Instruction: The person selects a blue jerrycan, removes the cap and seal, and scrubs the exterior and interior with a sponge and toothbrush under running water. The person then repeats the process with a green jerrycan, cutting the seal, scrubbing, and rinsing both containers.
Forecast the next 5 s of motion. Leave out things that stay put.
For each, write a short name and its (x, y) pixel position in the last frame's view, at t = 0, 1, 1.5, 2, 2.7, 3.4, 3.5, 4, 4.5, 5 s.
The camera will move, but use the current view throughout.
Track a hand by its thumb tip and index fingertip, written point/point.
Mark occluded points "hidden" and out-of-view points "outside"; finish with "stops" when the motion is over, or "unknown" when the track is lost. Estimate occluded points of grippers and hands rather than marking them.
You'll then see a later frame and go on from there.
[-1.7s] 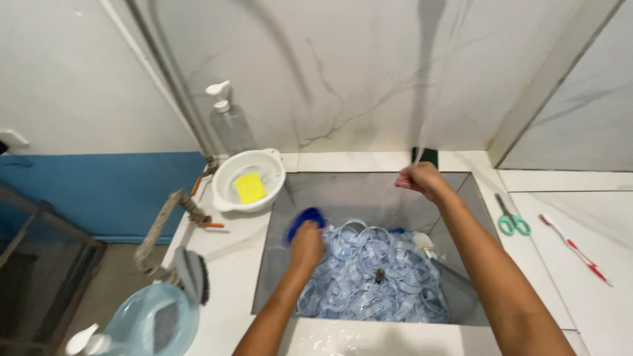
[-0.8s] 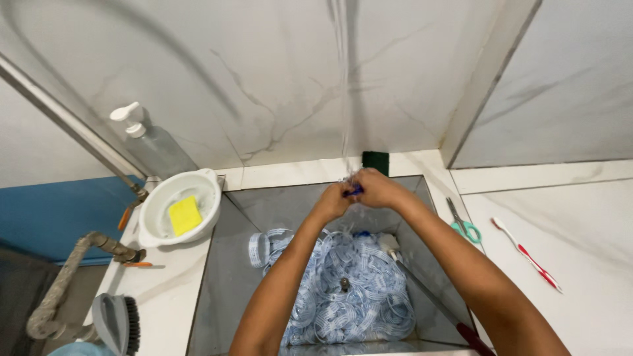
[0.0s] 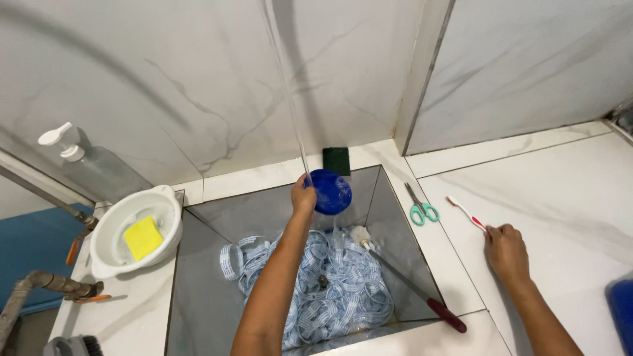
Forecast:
blue jerrycan cap: (328, 192) (290, 233) (284, 231) (307, 254) (308, 240) (317, 186) (307, 189) (346, 257) outside outside
red and white toothbrush: (479, 223) (322, 232) (314, 215) (327, 230) (326, 223) (439, 198) (460, 201) (486, 224) stops
left hand: (310, 190)/(309, 173) (272, 228)/(274, 208) (267, 219)/(265, 206) (274, 237)/(294, 240) (273, 224)/(290, 223) (319, 198)/(316, 195) (320, 209)/(320, 204) (337, 243)/(338, 245) outside/(427, 321) outside
right hand: (490, 234)/(494, 226) (343, 250)/(327, 236) (319, 222)/(319, 218) (317, 242)/(327, 243) (338, 235)/(332, 223) (444, 212)/(443, 202) (464, 211)/(463, 202) (430, 245)/(428, 231) outside outside

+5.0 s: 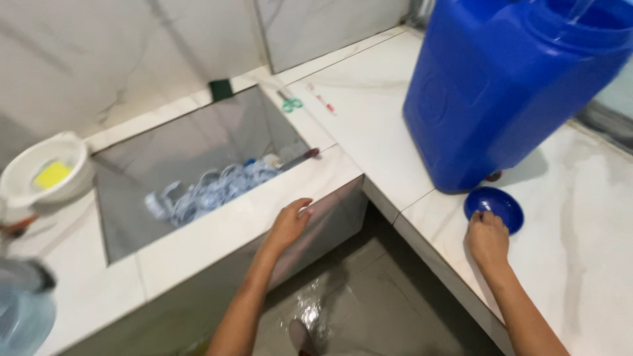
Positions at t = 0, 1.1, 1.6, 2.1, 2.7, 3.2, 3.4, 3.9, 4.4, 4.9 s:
green jerrycan: hidden outside outside outside outside (123, 151) (202, 153) (256, 145) (254, 159) (261, 166)
large red jerrycan cap: hidden outside outside outside outside (146, 91) (225, 115) (285, 120) (290, 139) (296, 144)
teal-handled scissors: (289, 102) (289, 102) (289, 102) (289, 102) (289, 102) (289, 102) (289, 102) (299, 98) (249, 120) (214, 133)
white plastic cap seal: hidden outside outside outside outside (168, 130) (232, 138) (288, 142) (290, 157) (306, 164)
left hand: (312, 209)/(311, 199) outside outside outside outside (133, 154)/(96, 160) (212, 153)/(190, 158) (271, 153)/(260, 147) (219, 173)/(212, 177) (206, 181)/(207, 192)
right hand: (473, 221)/(475, 215) outside outside outside (168, 211)/(163, 210) (318, 139)/(316, 138) (344, 139)/(343, 137) (309, 110)/(316, 110) (263, 134)/(261, 127) (233, 150)/(230, 138)

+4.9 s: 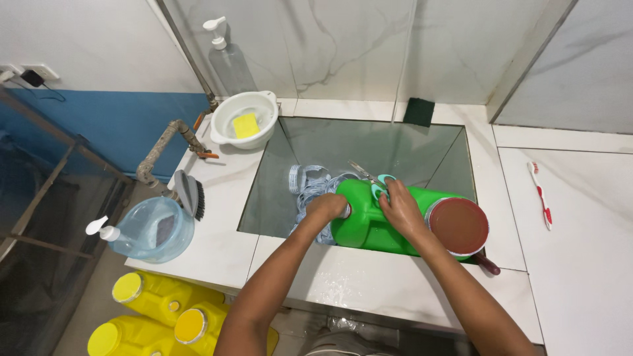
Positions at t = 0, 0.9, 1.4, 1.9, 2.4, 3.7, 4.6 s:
green jerrycan: (401, 220) (381, 216) (321, 220) (327, 218) (323, 217) (329, 215) (329, 215)
large red jerrycan cap: (458, 225) (434, 218) (331, 221) (324, 212) (323, 210) (383, 194) (399, 155)
teal-handled scissors: (375, 182) (479, 199) (307, 180) (345, 132) (346, 188) (373, 211) (469, 133)
white plastic cap seal: (455, 255) (427, 245) (348, 236) (339, 227) (332, 231) (372, 166) (373, 163)
left hand: (339, 199)/(334, 206) (403, 190)/(403, 181) (325, 222)/(308, 213) (325, 194)/(314, 194) (328, 193)/(315, 189) (383, 185)/(389, 168) (385, 171)/(380, 160)
right hand: (382, 194)/(387, 178) (465, 204)/(461, 202) (313, 192)/(317, 187) (344, 137)/(340, 141) (347, 193)/(348, 186) (401, 208)/(387, 227) (459, 145)/(466, 143)

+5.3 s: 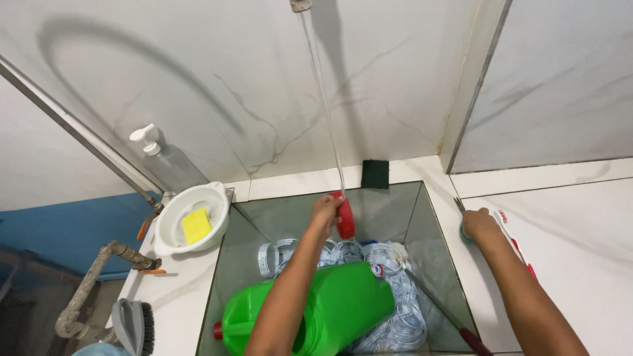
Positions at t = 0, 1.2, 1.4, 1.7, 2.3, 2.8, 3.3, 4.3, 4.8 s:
green jerrycan: (309, 307) (309, 307) (309, 307) (309, 307) (309, 307) (309, 305) (342, 269) (320, 271) (315, 265)
large red jerrycan cap: (343, 215) (248, 260) (252, 237) (268, 237) (268, 253) (188, 285) stops
yellow and green sponge: (196, 225) (184, 201) (235, 226) (258, 217) (241, 208) (335, 204) (325, 212) (300, 231) (280, 269)
left hand: (342, 197)/(339, 202) (221, 254)/(245, 243) (229, 234)/(253, 223) (245, 229)/(267, 220) (249, 229)/(269, 223) (243, 314)/(234, 285) (335, 257)/(318, 253) (296, 236)/(289, 246) (277, 236)/(270, 244)
right hand: (470, 225)/(470, 219) (212, 207)/(207, 194) (253, 238)/(249, 219) (270, 231)/(271, 216) (267, 221)/(267, 212) (336, 199)/(340, 192) (333, 226)/(335, 220) (314, 244)/(307, 235) (295, 288)/(281, 276)

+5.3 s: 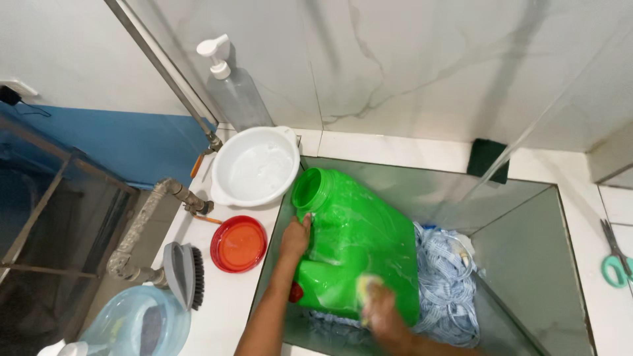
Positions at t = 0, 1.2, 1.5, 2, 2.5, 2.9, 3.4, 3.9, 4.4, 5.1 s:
green jerrycan: (354, 247) (358, 253) (358, 254) (379, 270) (387, 259) (385, 261) (370, 272) (364, 255) (369, 253) (411, 274)
yellow and green sponge: (367, 292) (357, 190) (398, 266) (418, 218) (410, 207) (391, 178) (396, 192) (373, 256) (396, 240) (478, 216)
left hand: (307, 212)/(298, 220) (307, 219)/(298, 230) (308, 217)/(304, 229) (354, 256)/(346, 256) (370, 219)/(358, 190) (379, 225)/(367, 201) (371, 249)/(363, 224) (330, 208)/(322, 201) (357, 209)/(343, 197) (406, 234)/(388, 215)
right hand: (363, 294)/(360, 275) (359, 209)/(360, 196) (383, 263)/(392, 249) (436, 227)/(429, 220) (417, 232)/(415, 218) (392, 194)/(396, 184) (405, 191)/(398, 186) (374, 279)/(380, 262) (391, 260)/(403, 237) (480, 226)/(476, 214)

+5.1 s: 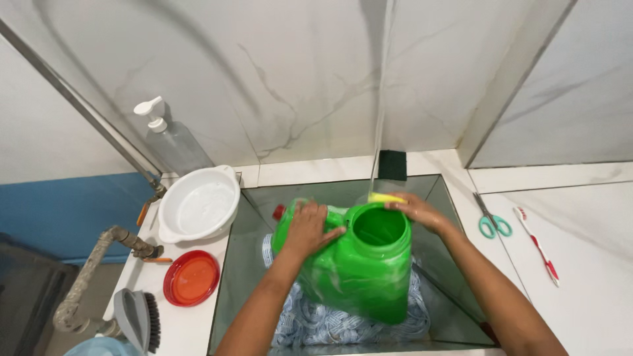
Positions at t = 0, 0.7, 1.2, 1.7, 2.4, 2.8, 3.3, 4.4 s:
green jerrycan: (348, 259) (357, 260) (339, 257) (364, 252) (342, 253) (341, 255) (345, 252) (371, 248)
yellow and green sponge: (387, 199) hidden hidden (366, 183) (254, 173) (187, 201) stops
left hand: (336, 226)/(320, 215) (364, 239)/(353, 232) (323, 224)/(322, 223) (373, 247)/(363, 225) (323, 228)/(323, 217) (325, 223)/(325, 217) (333, 223)/(321, 219) (383, 209)/(382, 191)
right hand: (389, 206)/(387, 199) (333, 176)/(342, 179) (350, 243)/(354, 228) (370, 152)/(363, 165) (257, 179)/(282, 173) (337, 158)/(335, 163) (375, 166)/(371, 171) (371, 169)/(357, 168)

